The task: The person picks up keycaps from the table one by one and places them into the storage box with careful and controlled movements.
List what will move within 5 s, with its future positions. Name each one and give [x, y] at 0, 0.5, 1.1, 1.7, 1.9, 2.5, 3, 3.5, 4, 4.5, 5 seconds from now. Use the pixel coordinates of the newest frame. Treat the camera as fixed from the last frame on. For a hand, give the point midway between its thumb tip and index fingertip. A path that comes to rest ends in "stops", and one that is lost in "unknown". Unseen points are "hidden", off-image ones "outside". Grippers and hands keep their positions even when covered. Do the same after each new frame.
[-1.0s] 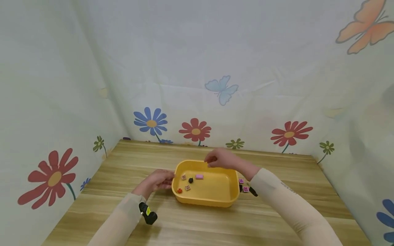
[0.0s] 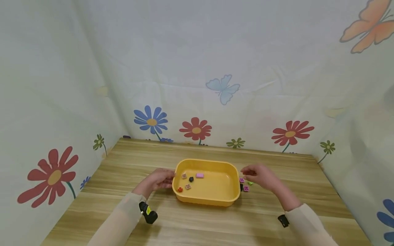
purple keycap: [246, 189] [246, 189] [246, 189] [246, 188] [246, 188] [246, 188] [248, 186] [250, 181] [249, 173] [244, 162] [229, 157]
right hand: [237, 174] [242, 183] [242, 186] [241, 186] [240, 186] [240, 187] [241, 185] [244, 180] [244, 173] [238, 163] [224, 157]

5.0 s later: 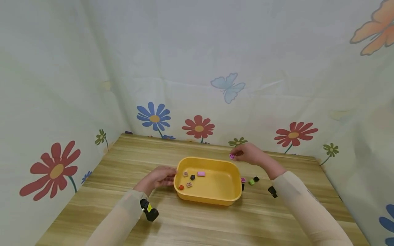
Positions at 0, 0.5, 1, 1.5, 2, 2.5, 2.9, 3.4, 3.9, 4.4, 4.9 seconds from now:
purple keycap: [233, 156] [223, 154] [211, 157] [201, 167] [197, 176] [197, 180] [197, 181] stops
right hand: [227, 156] [217, 154] [206, 157] [197, 166] [193, 175] [193, 179] [193, 180] [194, 181] [194, 181] [194, 181] [199, 173]

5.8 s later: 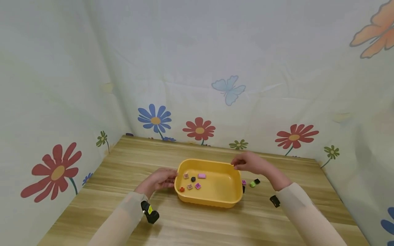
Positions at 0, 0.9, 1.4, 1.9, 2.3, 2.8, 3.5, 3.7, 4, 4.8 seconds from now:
black keycap: [257, 181] [257, 181] [257, 181] [257, 181] [257, 180] [257, 180] [258, 178] [259, 177] [261, 173] [250, 157]
right hand: [227, 165] [249, 175] [256, 179] [254, 179] stops

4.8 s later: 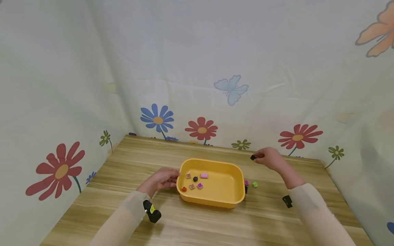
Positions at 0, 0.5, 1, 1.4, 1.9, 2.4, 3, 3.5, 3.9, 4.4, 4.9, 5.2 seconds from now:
black keycap: [253, 157] [238, 150] [227, 148] [218, 152] [205, 160] [198, 165] [196, 168] [195, 171] stops
right hand: [248, 158] [234, 150] [224, 149] [214, 152] [202, 160] [195, 165] [193, 169] [193, 172] [192, 172] [192, 173] [194, 170] [196, 164]

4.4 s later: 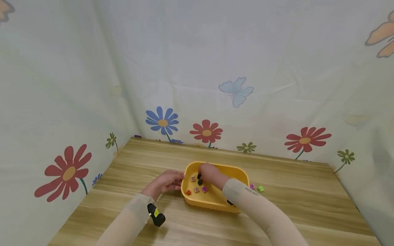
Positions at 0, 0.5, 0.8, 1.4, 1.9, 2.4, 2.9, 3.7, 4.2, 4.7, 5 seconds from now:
lime green keycap: [260, 189] [260, 189] [260, 189] [260, 189] [260, 189] [260, 189] [260, 189] [261, 188] [261, 187] [262, 186] [265, 181]
right hand: [197, 176] [199, 172] [200, 167] [210, 156] [230, 158] [245, 170] [251, 179] [256, 186] [256, 186] [257, 184] [259, 179]

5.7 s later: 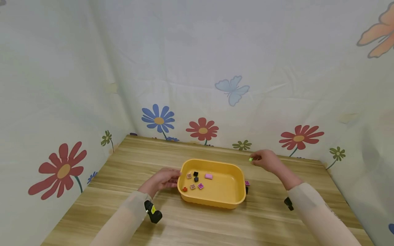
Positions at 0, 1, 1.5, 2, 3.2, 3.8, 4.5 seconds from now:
lime green keycap: [251, 159] [220, 160] [206, 167] [202, 172] [201, 179] stops
right hand: [245, 159] [215, 160] [203, 167] [199, 172] [197, 178] [198, 176] [203, 170]

